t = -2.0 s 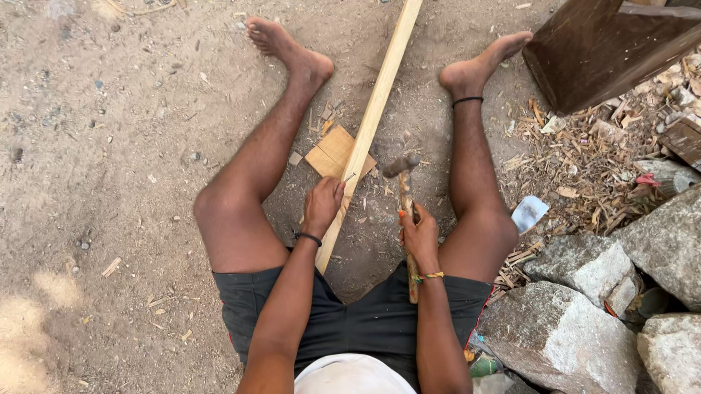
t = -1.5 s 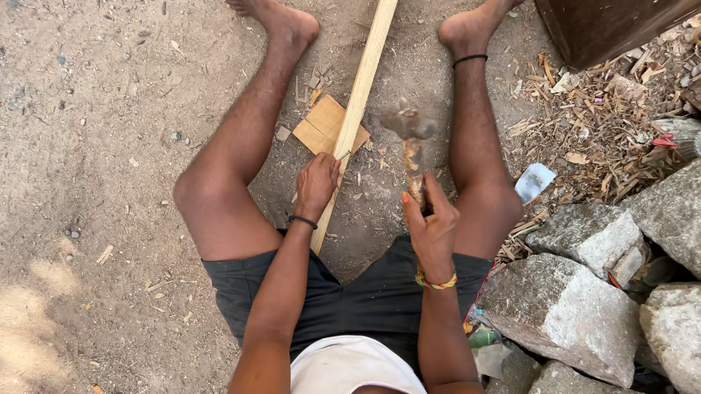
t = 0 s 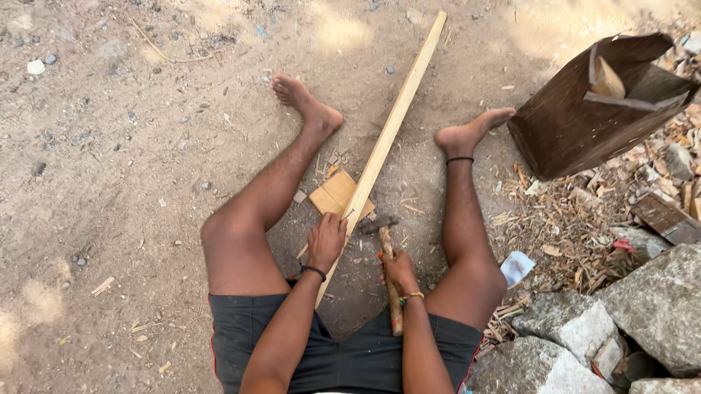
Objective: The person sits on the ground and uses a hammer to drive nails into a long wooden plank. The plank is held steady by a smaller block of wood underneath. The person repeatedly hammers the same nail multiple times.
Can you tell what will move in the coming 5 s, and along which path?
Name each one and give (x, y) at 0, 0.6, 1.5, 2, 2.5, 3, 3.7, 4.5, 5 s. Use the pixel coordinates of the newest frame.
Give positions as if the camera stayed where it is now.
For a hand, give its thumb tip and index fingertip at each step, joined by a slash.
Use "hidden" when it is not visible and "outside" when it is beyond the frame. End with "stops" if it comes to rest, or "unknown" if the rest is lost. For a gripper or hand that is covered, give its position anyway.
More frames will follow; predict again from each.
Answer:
wooden-handled hammer: (389, 260) (387, 261) (390, 266) (389, 269) (377, 262) (382, 261) (388, 257) (408, 237) (383, 247)
long pale wooden plank: (379, 156) (390, 141) (393, 137) (388, 146) (377, 170) (376, 166) (378, 169) stops
long metal nail: (348, 216) (356, 223) hidden hidden (336, 200) (346, 203) (356, 218) stops
left hand: (347, 221)/(338, 222) (356, 230)/(346, 225) (362, 212)/(354, 212) (366, 209)/(356, 210) (337, 205)/(332, 207) (343, 205)/(340, 206) (346, 220)/(340, 217) (347, 212)/(340, 219) (347, 214)/(340, 221)
right hand: (379, 255)/(382, 258) (376, 254)/(379, 257) (379, 259)/(383, 262) (377, 261)/(381, 264) (368, 253)/(373, 254) (371, 259)/(375, 260) (381, 250)/(381, 254) (395, 245)/(401, 241) (376, 256)/(389, 242)

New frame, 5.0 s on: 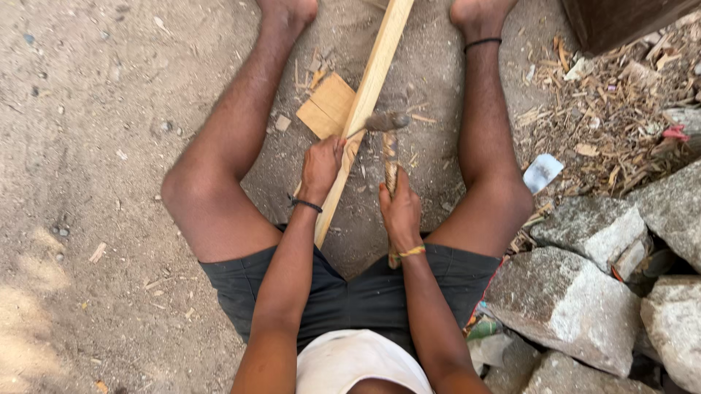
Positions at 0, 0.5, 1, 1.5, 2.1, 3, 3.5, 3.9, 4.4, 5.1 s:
wooden-handled hammer: (391, 175) (427, 162) (421, 163) (387, 173) (398, 158) (379, 164) (414, 151) (408, 154) (382, 167) (384, 162)
right hand: (384, 186)/(398, 167) (408, 181)/(427, 161) (403, 178)/(425, 158) (382, 186)/(395, 164) (388, 178)/(407, 158) (375, 178)/(390, 157) (400, 173)/(423, 153) (395, 176)/(407, 159) (379, 178)/(394, 160) (379, 180)/(392, 163)

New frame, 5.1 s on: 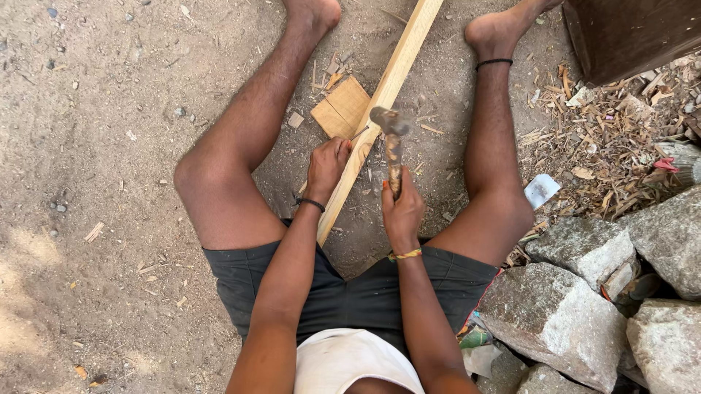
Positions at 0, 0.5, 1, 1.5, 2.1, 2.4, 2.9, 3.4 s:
wooden-handled hammer: (394, 166) (435, 160) (416, 166) (395, 172) (433, 164) (403, 174) (421, 172) (449, 176)
right hand: (388, 184)/(402, 168) (416, 180)/(438, 165) (405, 181)/(414, 168) (391, 185)/(406, 168) (416, 188)/(435, 169) (397, 191)/(411, 176) (413, 192)/(427, 175) (433, 194)/(442, 176)

